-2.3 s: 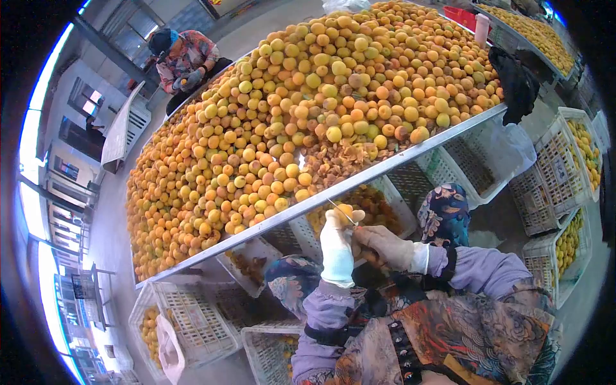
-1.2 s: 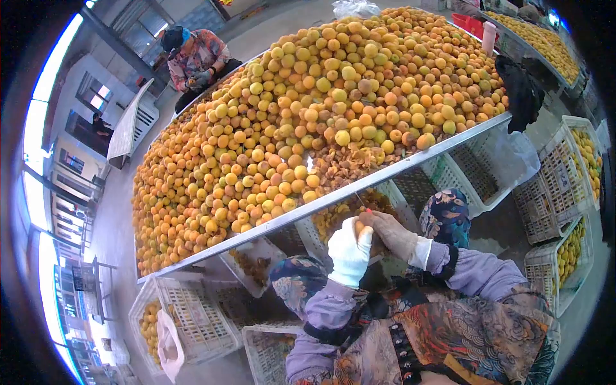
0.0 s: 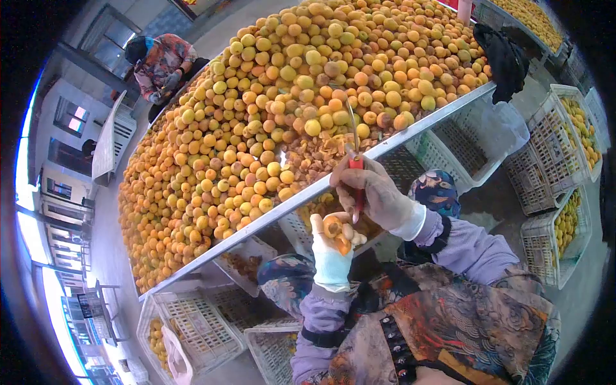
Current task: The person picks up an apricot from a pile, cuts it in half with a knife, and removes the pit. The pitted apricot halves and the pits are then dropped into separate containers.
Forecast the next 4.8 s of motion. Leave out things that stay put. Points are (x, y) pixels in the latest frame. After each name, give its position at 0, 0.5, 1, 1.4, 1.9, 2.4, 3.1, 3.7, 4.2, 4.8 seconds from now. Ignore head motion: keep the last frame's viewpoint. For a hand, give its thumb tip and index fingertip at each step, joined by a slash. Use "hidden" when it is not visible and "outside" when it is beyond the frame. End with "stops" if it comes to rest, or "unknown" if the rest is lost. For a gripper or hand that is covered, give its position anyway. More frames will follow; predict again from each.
red-handled knife with pitting scoop: (356, 164) (363, 175) (375, 154) (371, 160) (381, 135) (387, 129) (358, 152) (351, 164) (339, 199) (341, 208)
apricot: (337, 233) (356, 235) (361, 228) (359, 226) (309, 208) hidden hidden hidden hidden hidden
apricot: hidden hidden hidden hidden hidden hidden hidden (256, 148) (316, 194) (318, 201)
left hand: (311, 218)/(345, 217) (332, 212)/(362, 219) (337, 207)/(368, 216) (342, 207)/(362, 209) (309, 197)/(315, 194) (266, 163)/(261, 160) (274, 156)/(260, 157) (262, 146)/(247, 146) (313, 206)/(308, 183) (319, 212)/(311, 191)
right hand: (348, 168)/(340, 180) (338, 187)/(346, 199) (366, 153)/(373, 172) (357, 163)/(364, 186) (373, 131)/(376, 151) (380, 130)/(378, 147) (351, 161)/(352, 171) (348, 171)/(347, 174) (344, 204)/(348, 220) (343, 215)/(347, 230)

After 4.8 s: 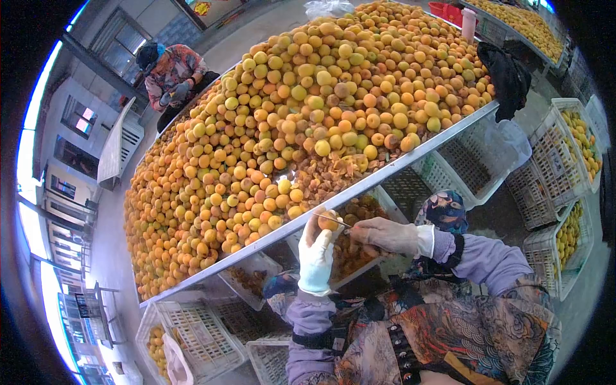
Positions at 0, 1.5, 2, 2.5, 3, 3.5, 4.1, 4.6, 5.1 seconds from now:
red-handled knife with pitting scoop: (350, 227) (350, 237) (351, 236) (346, 236) (361, 211) (351, 216) (331, 222) (325, 220) (336, 195)
apricot: (328, 220) (335, 227) (338, 228) (340, 229) (341, 237) (337, 239) (322, 244) hidden hidden
left hand: (329, 231)/(322, 210) (327, 231)/(334, 218) (337, 231)/(340, 224) (329, 232)/(343, 224) (343, 239)/(335, 227) (344, 233)/(339, 232) (322, 245)/(320, 235) (278, 353)/(274, 354) (242, 217)/(235, 212)
right hand: (352, 234)/(355, 248) (345, 246)/(349, 251) (349, 242)/(350, 247) (350, 243)/(349, 264) (351, 219)/(352, 222) (341, 221)/(341, 230) (320, 228)/(321, 231) (317, 229)/(319, 234) (330, 202)/(331, 209)

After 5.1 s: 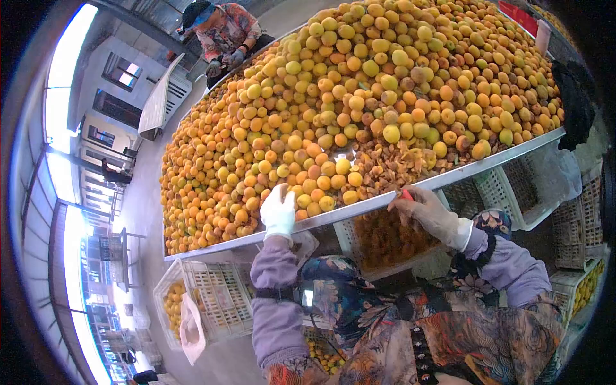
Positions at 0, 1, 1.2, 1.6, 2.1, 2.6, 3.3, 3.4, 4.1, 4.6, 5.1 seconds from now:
red-handled knife with pitting scoop: (403, 193) (418, 189) (414, 190) (411, 191) (415, 194) (413, 196) (412, 194) (409, 197) (408, 197) (407, 199) (412, 193)
apricot: hidden hidden hidden hidden hidden hidden hidden hidden (328, 139) (334, 128) (322, 145)
left hand: (292, 193)/(285, 185) (310, 190)/(299, 179) (317, 163)/(306, 152) (328, 166)/(315, 164) (319, 160)/(313, 148) (326, 152)/(323, 137) (326, 132)/(318, 132) (328, 133)/(320, 134) (332, 140)/(328, 135) (335, 129)/(336, 125) (326, 151)/(322, 135)
right hand: (396, 200)/(394, 207) (410, 198)/(406, 203) (408, 200)/(404, 205) (405, 200)/(404, 207) (408, 203)/(408, 208) (407, 205)/(403, 210) (405, 202)/(407, 209) (404, 206)/(401, 212) (401, 207)/(404, 213) (402, 209)/(403, 214) (403, 202)/(403, 208)

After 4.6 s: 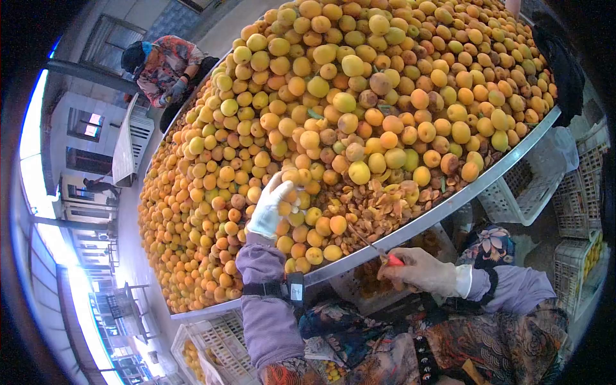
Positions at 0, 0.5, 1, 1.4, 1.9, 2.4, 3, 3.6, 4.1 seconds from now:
red-handled knife with pitting scoop: (389, 258) (393, 254) (386, 262) (383, 266) (379, 265) (374, 267) (377, 267) (373, 271) (374, 271)
apricot: (290, 179) (276, 217) (305, 376) hidden hidden hidden hidden hidden hidden
left hand: (289, 183)/(292, 171) (283, 226)/(274, 203) (311, 379)/(307, 373) (255, 302)/(247, 294) (260, 240)/(256, 225) (267, 264)/(258, 256) (286, 264)/(272, 256) (289, 256)/(274, 256) (299, 239)/(287, 223)
right hand: (384, 273)/(386, 275) (384, 269)/(385, 270) (381, 273)/(381, 278) (376, 277)/(378, 277) (372, 278)/(374, 276) (368, 281)/(372, 279) (373, 279)/(375, 279) (369, 284)/(371, 283) (368, 287)/(373, 284)

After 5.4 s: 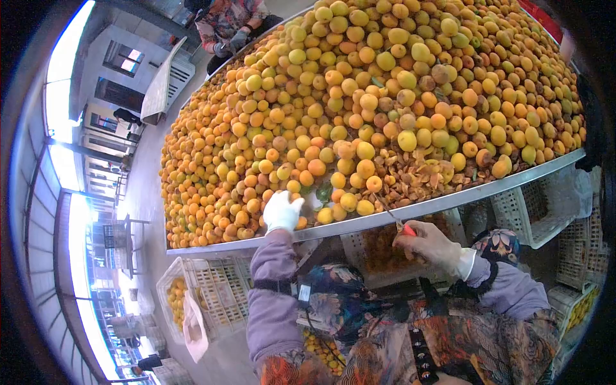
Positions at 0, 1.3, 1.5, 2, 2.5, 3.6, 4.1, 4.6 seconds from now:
left hand: (302, 201)/(289, 198) (321, 204)/(303, 191) (324, 206)/(314, 193) (262, 192)/(265, 185) (304, 198)/(297, 183) unknown

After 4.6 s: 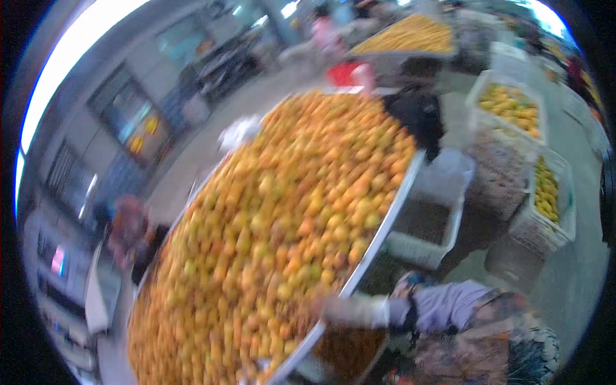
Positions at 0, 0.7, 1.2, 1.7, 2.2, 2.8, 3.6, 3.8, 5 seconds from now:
red-handled knife with pitting scoop: hidden (315, 331) (323, 286) (288, 356) (325, 362) (338, 366) (338, 361) stops
apricot: hidden hidden hidden (232, 345) (296, 360) (317, 360) (324, 358) stops

